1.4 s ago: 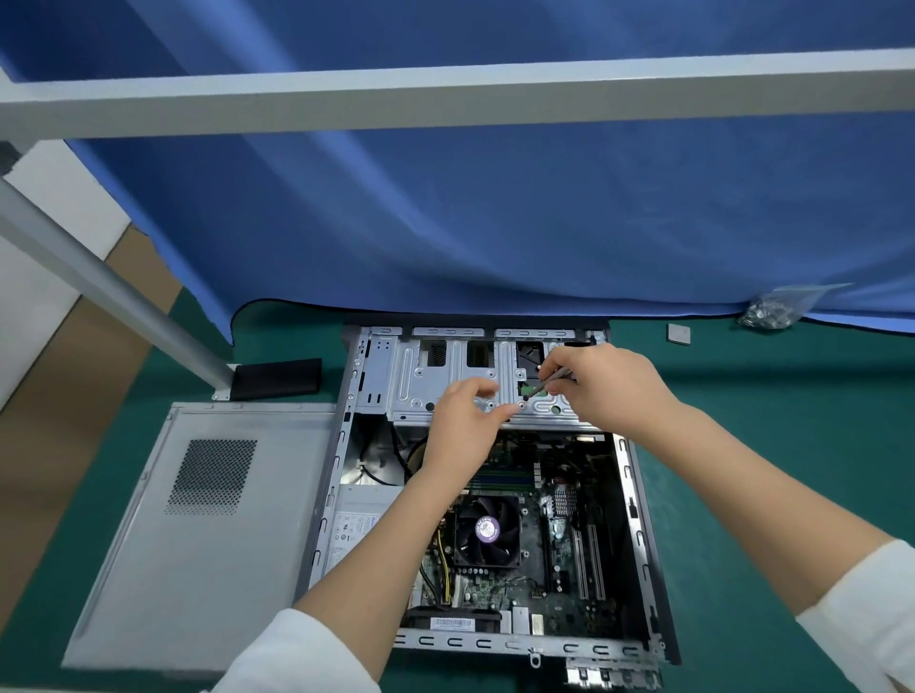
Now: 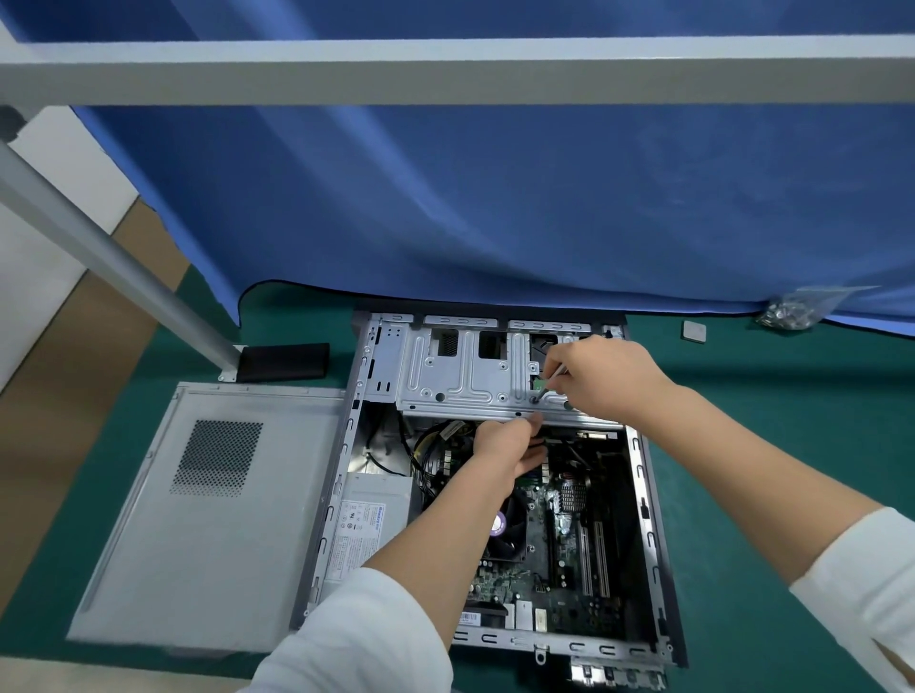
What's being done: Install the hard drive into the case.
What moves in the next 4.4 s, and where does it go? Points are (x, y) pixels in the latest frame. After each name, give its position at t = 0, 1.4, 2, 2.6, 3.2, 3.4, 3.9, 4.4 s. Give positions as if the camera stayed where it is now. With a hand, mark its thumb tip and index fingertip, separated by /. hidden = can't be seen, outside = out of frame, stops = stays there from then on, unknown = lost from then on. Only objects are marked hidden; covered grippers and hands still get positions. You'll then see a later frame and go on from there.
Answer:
right hand: (556, 369)/(545, 371) (527, 364)/(553, 362) (540, 368)/(543, 356) (528, 364)/(551, 366) (543, 363)/(543, 355) (536, 362)/(549, 362) (546, 367)/(547, 359) (542, 367)/(546, 369)

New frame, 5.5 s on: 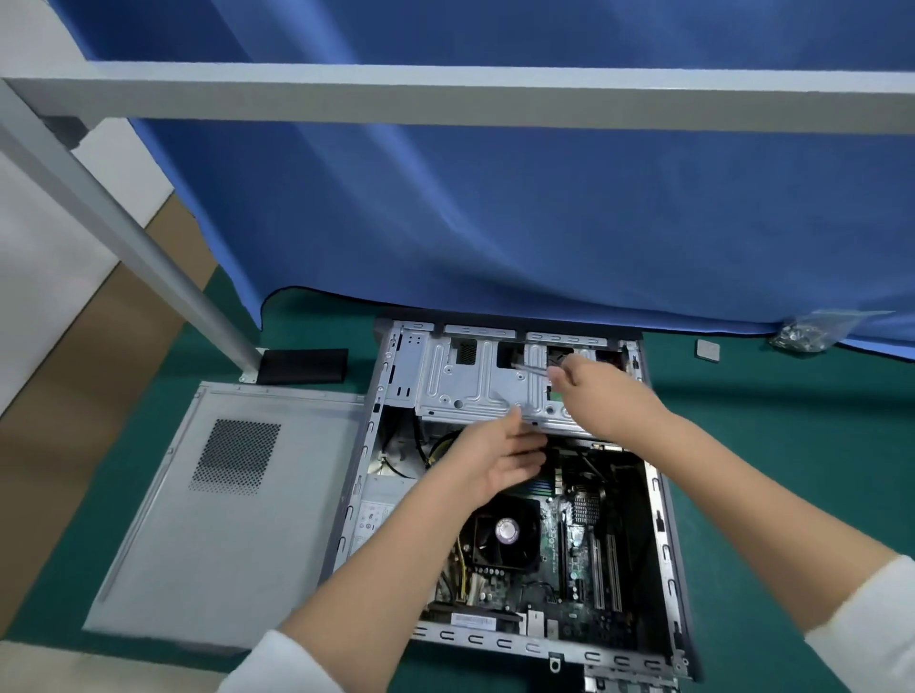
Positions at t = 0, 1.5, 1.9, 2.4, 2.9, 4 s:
small gray screwdriver: (543, 372) hidden (335, 504) stops
black drive power cable: hidden (473, 460) (506, 505) (545, 513) (513, 510) (547, 471)
left hand: (522, 411)/(539, 428) (338, 440)/(344, 433) (420, 478)/(425, 484) (466, 478)/(458, 479) (479, 457)/(486, 465) (509, 482)/(515, 482)
right hand: (548, 365)/(557, 382) (489, 451)/(486, 433) (513, 521)/(525, 509) (551, 514)/(583, 544) (495, 557)/(510, 590) (590, 464)/(608, 491)

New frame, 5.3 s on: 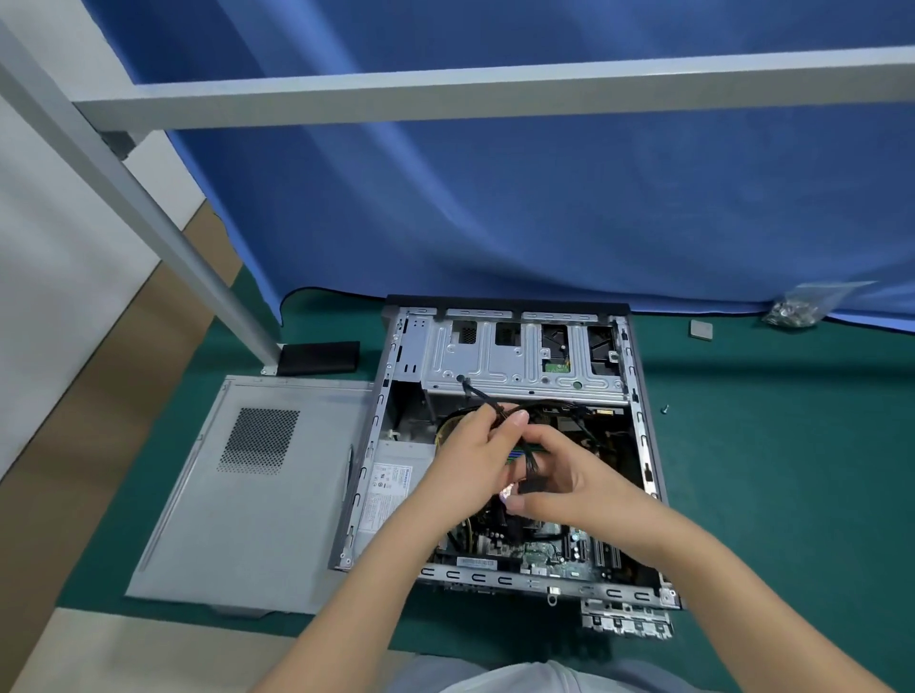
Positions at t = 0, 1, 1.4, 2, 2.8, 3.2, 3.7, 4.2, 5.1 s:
black drive power cable: (515, 443) (531, 465) (537, 512) (554, 513) (557, 533) (548, 553) (524, 549) (534, 540) (534, 539)
left hand: (521, 410)/(525, 422) (437, 417)/(451, 415) (448, 410)/(455, 432) (504, 456)/(494, 470) (503, 445)/(497, 451) (520, 440)/(513, 461) (499, 473)/(488, 493) (483, 487)/(483, 488) (490, 485)/(487, 493)
right hand: (505, 505)/(490, 435) (589, 435)/(572, 429) (558, 447)/(552, 437) (611, 439)/(644, 472) (641, 435)/(635, 449) (592, 448)/(605, 449) (527, 486)/(529, 474) (542, 515)/(557, 498) (559, 522)/(556, 509)

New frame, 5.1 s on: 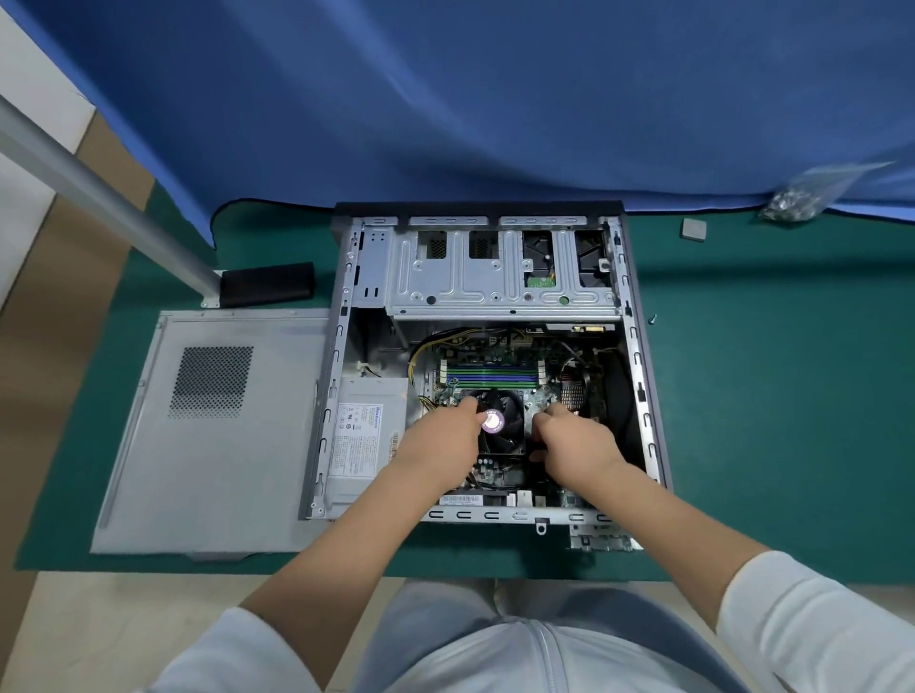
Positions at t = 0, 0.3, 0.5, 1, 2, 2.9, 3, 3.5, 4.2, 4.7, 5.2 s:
left hand: (471, 416)/(468, 424) (471, 402)/(466, 431) (432, 355)/(437, 375) (379, 338)/(396, 357) (426, 348)/(424, 367) (428, 347)/(426, 359) (429, 347)/(426, 359) (426, 350)/(423, 367) (429, 351)/(422, 364) (429, 349)/(423, 362) (440, 351)/(434, 361)
right hand: (544, 445)/(540, 433) (555, 417)/(569, 397) (596, 396)/(589, 410) (601, 357)/(581, 370) (594, 347)/(573, 350) (572, 335)/(559, 345) (571, 336)/(557, 345) (587, 341)/(565, 340) (588, 335)/(569, 347) (588, 330)/(566, 344) (539, 383)/(578, 334)

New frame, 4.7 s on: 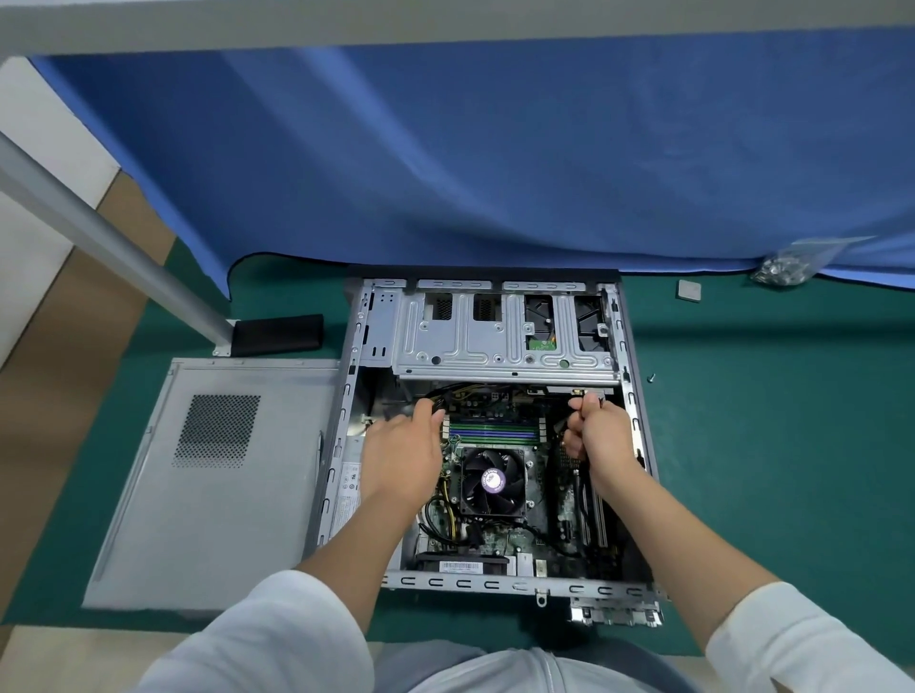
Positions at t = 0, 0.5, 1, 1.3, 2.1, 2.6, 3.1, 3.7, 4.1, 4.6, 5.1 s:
black drive power cable: (520, 526) (522, 531) (507, 526) (491, 542) (512, 519) (498, 498) stops
left hand: (433, 409)/(427, 420) (444, 412)/(437, 421) (466, 427)/(461, 426) (474, 438)/(472, 435) (480, 426)/(479, 408) (443, 415)/(448, 403) (446, 424)/(442, 407) (460, 427)/(448, 402) (451, 439)/(452, 408) stops
right hand: (588, 393)/(567, 406) (540, 446)/(578, 398) (470, 441)/(466, 422) (498, 449)/(497, 431) (528, 436)/(526, 424) (496, 414)/(492, 400) (506, 406)/(502, 397) (504, 405)/(500, 395) (506, 405)/(503, 392) (508, 400)/(500, 392) (499, 406)/(501, 401)

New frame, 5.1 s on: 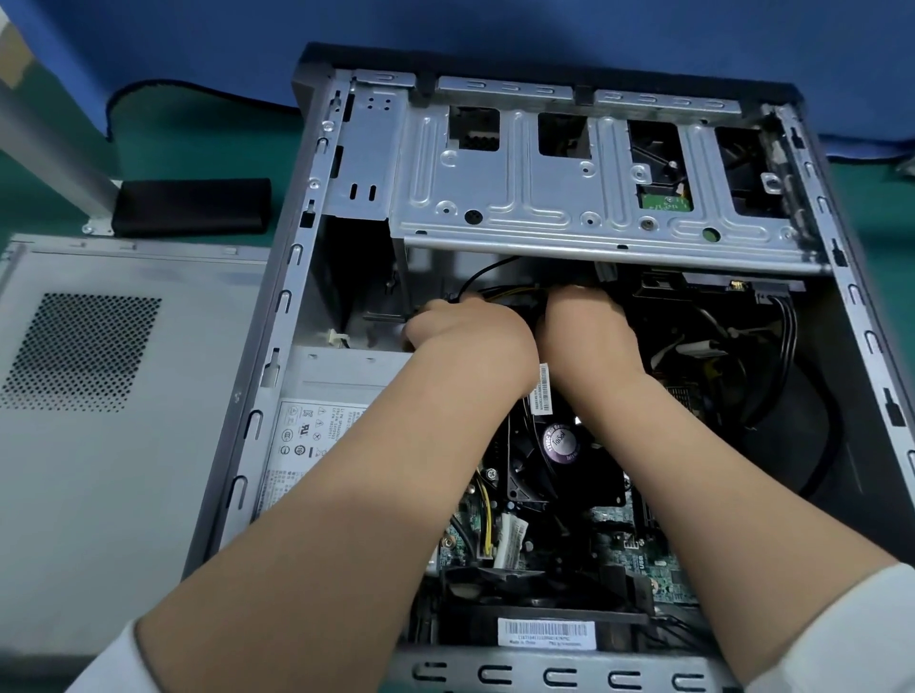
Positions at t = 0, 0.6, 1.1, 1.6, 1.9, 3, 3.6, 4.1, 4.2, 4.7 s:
small gray screwdriver: (246, 408) (246, 408) (246, 408) (246, 408) (246, 408) (246, 408) (246, 408) (246, 408) (246, 408) (245, 353)
black drive power cable: (552, 474) (558, 472) (558, 474) (560, 478) (550, 477) (524, 508) (526, 476) (520, 505) stops
left hand: (491, 367)/(485, 326) (493, 349)/(481, 332) (507, 347)/(486, 324) (512, 332)/(505, 324) (544, 345)/(531, 330) (441, 354)/(437, 324) (386, 428)/(415, 363) (219, 404)/(210, 386) (250, 400)/(225, 389) (244, 371)/(247, 374)
right hand: (556, 325)/(556, 319) (550, 308)/(555, 311) (559, 315)/(553, 314) (559, 318)/(554, 305) (550, 369)/(536, 362) (495, 477)/(471, 422) (509, 471)/(489, 406) (307, 272)/(315, 183) (325, 278)/(339, 223) (347, 276)/(356, 253)

